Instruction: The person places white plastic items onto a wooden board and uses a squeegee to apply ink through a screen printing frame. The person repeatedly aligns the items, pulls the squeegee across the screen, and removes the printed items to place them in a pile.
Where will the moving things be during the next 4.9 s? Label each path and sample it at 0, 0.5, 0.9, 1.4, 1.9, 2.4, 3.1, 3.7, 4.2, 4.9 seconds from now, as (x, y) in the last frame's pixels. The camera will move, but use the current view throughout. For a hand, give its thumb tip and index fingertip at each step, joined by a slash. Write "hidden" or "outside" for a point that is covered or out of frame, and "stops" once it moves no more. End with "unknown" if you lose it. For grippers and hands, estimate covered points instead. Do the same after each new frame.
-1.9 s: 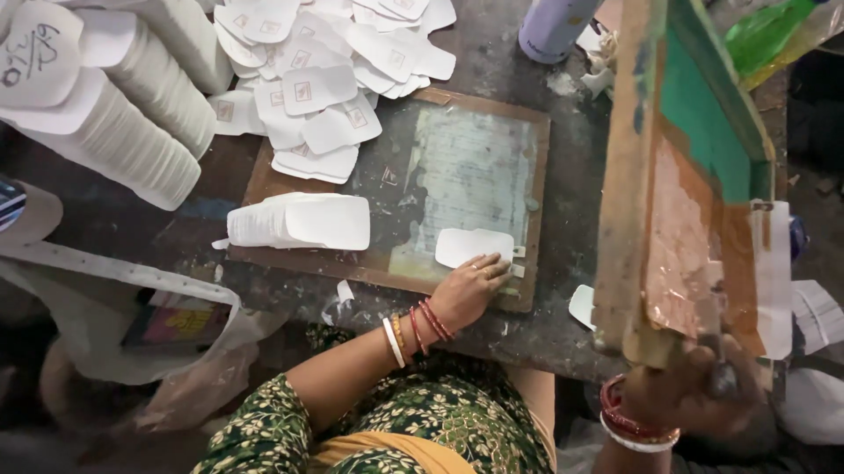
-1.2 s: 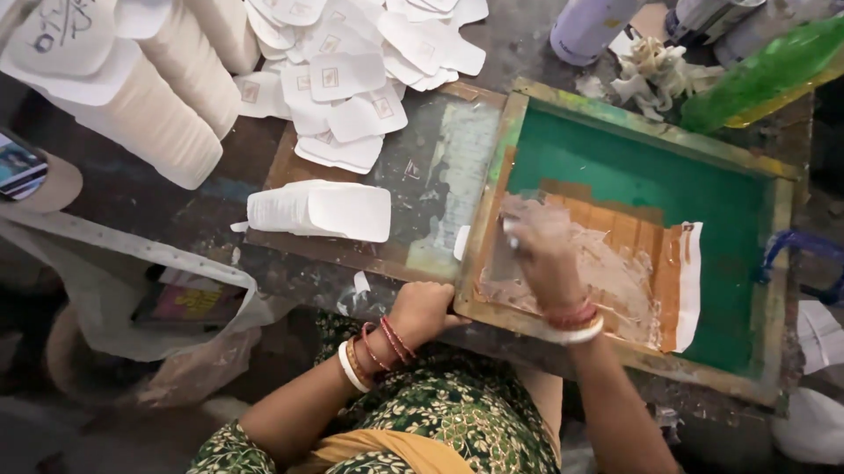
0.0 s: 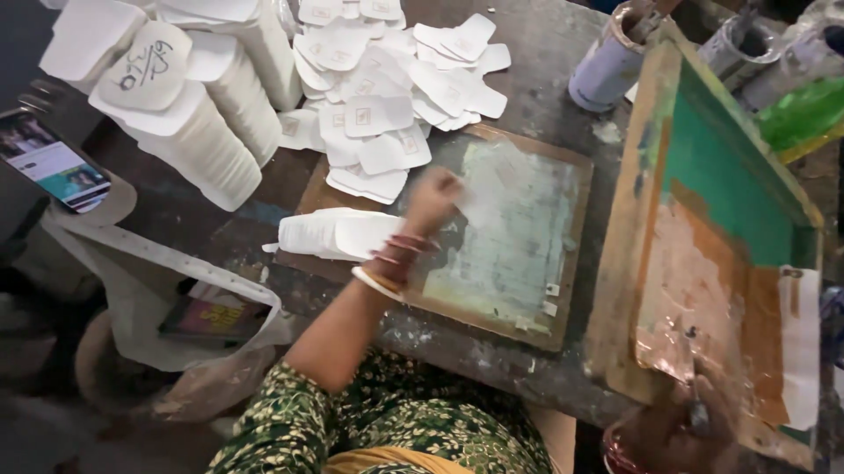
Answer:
wooden screen printing frame with green mesh: (712, 250) (719, 247) (739, 237) (745, 247) (658, 269) (631, 288) (658, 259) (708, 240) (714, 246) (729, 244)
small ink-covered squeegee: (683, 369) (709, 389) (739, 386) (749, 390) (585, 331) (526, 285) (570, 346) (668, 372) (695, 378) (722, 384)
flat white plastic piece: hidden hidden (422, 259) (515, 279) (487, 277) (487, 277) (487, 277) (457, 100) hidden hidden
flat white plastic piece: hidden hidden hidden hidden hidden hidden hidden hidden (420, 274) (502, 280)
left hand: (462, 200)/(456, 194) (400, 275)/(402, 256) (435, 298)/(444, 286) (521, 321)/(537, 307) (492, 342)/(497, 352) (477, 361)/(447, 343) (499, 367)/(487, 343) (437, 191)/(419, 172) (444, 301)/(445, 295) (517, 321)/(533, 311)
right hand: (686, 385)/(699, 385) (706, 408)/(725, 402) (737, 423)/(756, 414) (752, 416)/(770, 415) (606, 354)/(616, 349) (525, 295)/(535, 296) (570, 356)/(579, 349) (672, 393)/(689, 389) (696, 402)/(715, 400) (725, 410)/(740, 404)

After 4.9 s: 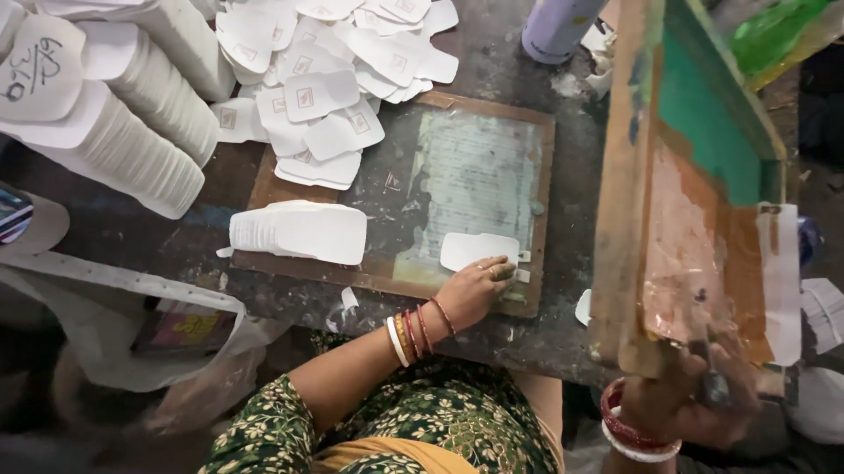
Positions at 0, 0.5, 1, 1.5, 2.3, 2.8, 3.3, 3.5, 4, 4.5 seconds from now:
wooden screen printing frame with green mesh: (695, 191) (616, 237) (610, 238) (684, 197) (718, 193) (725, 212) (729, 197) (726, 192) (693, 204) (621, 232)
small ink-covered squeegee: (696, 336) (506, 258) (490, 300) (664, 345) (731, 340) (735, 360) (752, 339) (755, 341) (688, 344) (553, 265)
small stack of blank white pieces: (299, 232) (299, 232) (299, 232) (299, 232) (292, 233) (293, 248) (290, 238) stops
flat white plastic piece: (479, 253) (445, 254) (445, 254) (494, 258) (329, 60) stops
flat white plastic piece: hidden hidden hidden hidden hidden (339, 252) (506, 228) (502, 251) (495, 258) (495, 258)
left hand: (498, 292)/(513, 279) (463, 332)/(433, 317) (458, 338)/(432, 320) (466, 249)/(459, 234) (359, 275)/(366, 249) (358, 271)/(355, 267) (495, 272)/(513, 257) (498, 290)/(511, 275) (505, 328)/(520, 317) (464, 336)/(443, 324)
right hand: (701, 361)/(715, 353) (511, 275)/(516, 268) (498, 337)/(486, 312) (664, 357)/(683, 351) (697, 367)/(716, 378) (732, 395)/(748, 392) (761, 383)/(776, 376) (767, 385)/(783, 378) (673, 344)/(681, 333) (549, 269)/(559, 270)

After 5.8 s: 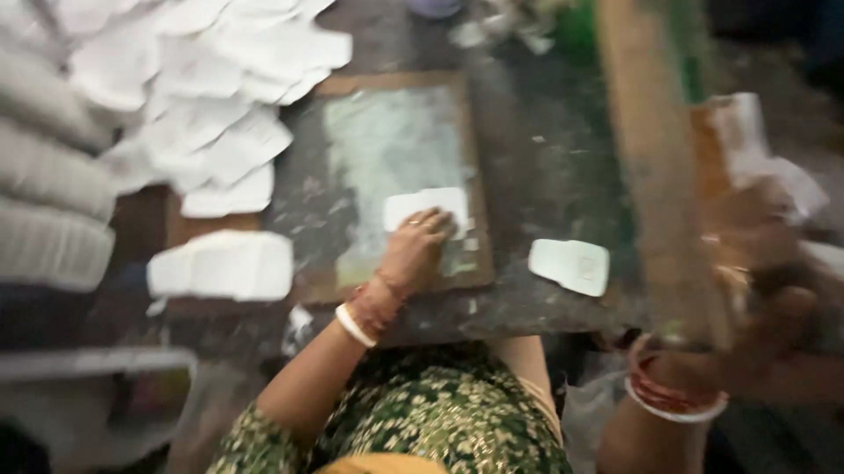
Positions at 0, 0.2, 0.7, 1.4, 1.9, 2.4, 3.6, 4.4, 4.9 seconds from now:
wooden screen printing frame with green mesh: (686, 145) (699, 134) (688, 135) (540, 171) (535, 169) (575, 124) (618, 117) (620, 109) (609, 106)
small ink-covered squeegee: hidden hidden hidden (445, 267) (437, 265) (596, 261) (679, 243) (670, 241) (655, 241)
small stack of blank white pieces: (220, 266) (220, 266) (220, 266) (220, 266) (220, 266) (220, 266) (272, 232) stops
flat white plastic piece: (425, 211) (428, 231) (415, 230) (377, 240) (377, 240) (418, 239) (192, 61) stops
flat white plastic piece: hidden hidden hidden hidden hidden hidden hidden (407, 212) (414, 230)
left hand: (440, 250)/(453, 229) (444, 262)/(455, 241) (443, 265)/(449, 247) (417, 313)/(400, 308) (412, 315)/(387, 306) (393, 243)/(381, 222) (349, 249)/(334, 224) (434, 243)/(445, 223) (445, 269)/(456, 252)
right hand: (585, 287)/(601, 274) (621, 275)/(632, 265) (741, 282)/(747, 278) (459, 271)/(457, 254) (444, 293)/(430, 275) (598, 284)/(621, 275) (695, 301)/(699, 285) (688, 285)/(704, 269) (675, 288)/(693, 273)

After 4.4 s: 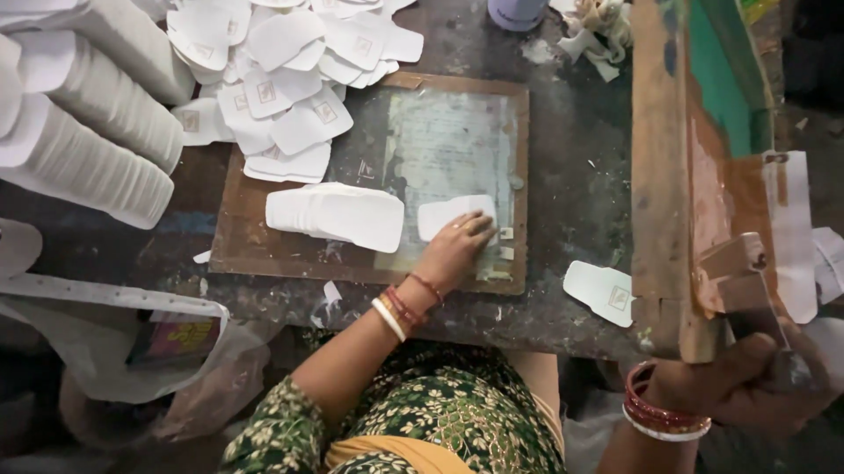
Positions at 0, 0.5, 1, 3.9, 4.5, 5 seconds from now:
wooden screen printing frame with green mesh: (712, 151) (699, 147) (600, 208) (741, 145) (696, 145) (603, 187)
small ink-covered squeegee: (745, 292) (725, 289) (482, 242) hidden (728, 288) (522, 291)
flat white plastic piece: (455, 217) (459, 236) (264, 53) stops
flat white plastic piece: hidden hidden hidden (367, 210) (455, 233) (425, 240)
left hand: (477, 252)/(492, 234) (485, 280)/(498, 264) (447, 322)/(417, 311) (394, 227)/(393, 220) (481, 271)/(492, 254) (474, 327)/(471, 309)
right hand: (761, 340)/(777, 327) (743, 341)/(761, 328) (486, 253)/(492, 244) (785, 418)/(789, 378) (740, 328)/(759, 311) (523, 298)/(539, 286)

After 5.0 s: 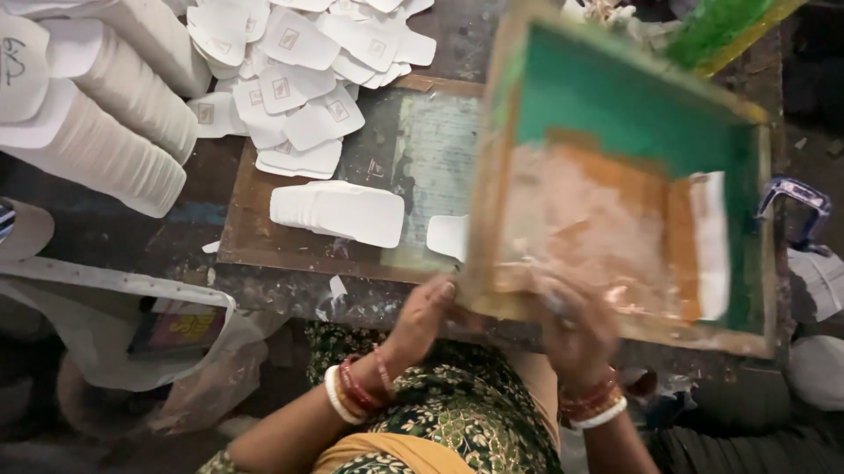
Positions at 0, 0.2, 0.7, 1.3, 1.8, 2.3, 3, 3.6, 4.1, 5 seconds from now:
wooden screen printing frame with green mesh: (620, 191) (599, 213) (595, 211) (673, 166) (688, 172) (690, 163) (603, 208) (597, 217) (624, 182) (656, 163)
small ink-covered squeegee: (538, 287) (492, 244) (488, 286) (721, 302) (735, 301) (726, 292) (558, 263) (487, 222) (593, 292) (667, 286)
flat white plastic piece: (448, 236) (448, 236) (448, 236) (478, 245) hidden hidden hidden hidden hidden hidden
flat white plastic piece: hidden hidden hidden hidden (373, 222) (461, 225) (282, 34) stops
left hand: (485, 323)/(482, 306) (451, 324)/(421, 311) (453, 320)/(433, 301) (448, 217)/(443, 210) (399, 246)/(397, 241) (484, 264)/(496, 247) (453, 305)/(427, 300) (454, 320)/(423, 305) (481, 279)/(480, 260) (432, 264)/(428, 258)
right hand: (539, 294)/(555, 283) (499, 251)/(505, 244) (500, 321)/(484, 295) (721, 352)/(744, 336) (726, 363)/(737, 350) (733, 336)/(755, 320) (561, 265)/(572, 258) (493, 241)/(494, 236) (600, 302)/(613, 290) (669, 326)/(687, 311)

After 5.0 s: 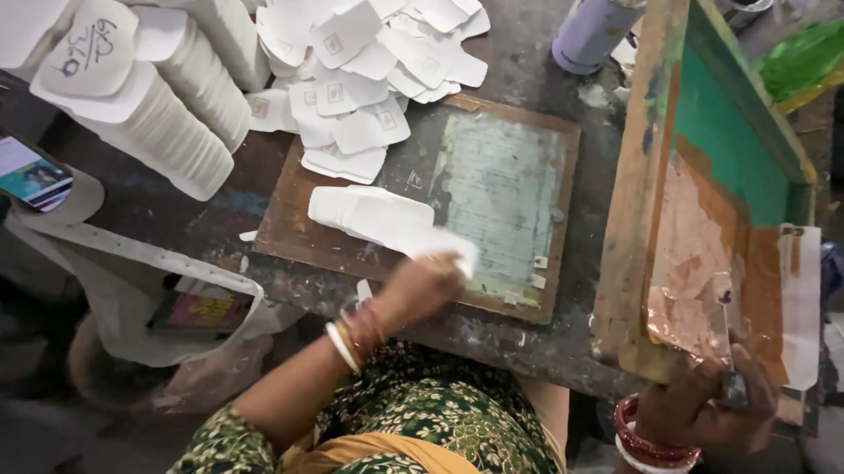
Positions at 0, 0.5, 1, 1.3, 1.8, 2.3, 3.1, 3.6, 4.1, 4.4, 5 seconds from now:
wooden screen printing frame with green mesh: (712, 204) (737, 206) (725, 203) (717, 200) (632, 257) (638, 244) (688, 221) (744, 204) (767, 203) (809, 217) (693, 208)
small ink-covered squeegee: (712, 329) (765, 331) (738, 323) (709, 331) (521, 234) (536, 312) (654, 328) (719, 321) (754, 353) (834, 361) (629, 310)
flat white plastic piece: (440, 249) (520, 248) (511, 253) (468, 262) (468, 262) (468, 262) hidden hidden hidden hidden hidden
flat white plastic piece: hidden hidden hidden hidden hidden hidden hidden (387, 221) (484, 231) (505, 253) (503, 250)
left hand: (461, 277)/(457, 271) (513, 290)/(531, 276) (517, 290)/(531, 281) (514, 303)/(532, 297) (469, 339)/(444, 322) (480, 339)/(461, 327) (403, 253)/(412, 245) (415, 286)/(422, 278) (499, 276)/(513, 265) (521, 292)/(536, 279) (507, 327)/(516, 322)
right hand: (711, 371)/(731, 358) (767, 371)/(790, 361) (740, 357)/(757, 350) (712, 351)/(723, 347) (519, 245)/(520, 237) (541, 335)/(542, 320) (644, 352)/(662, 347) (705, 357)/(727, 353) (750, 380)/(771, 377) outside (628, 331)/(643, 319)

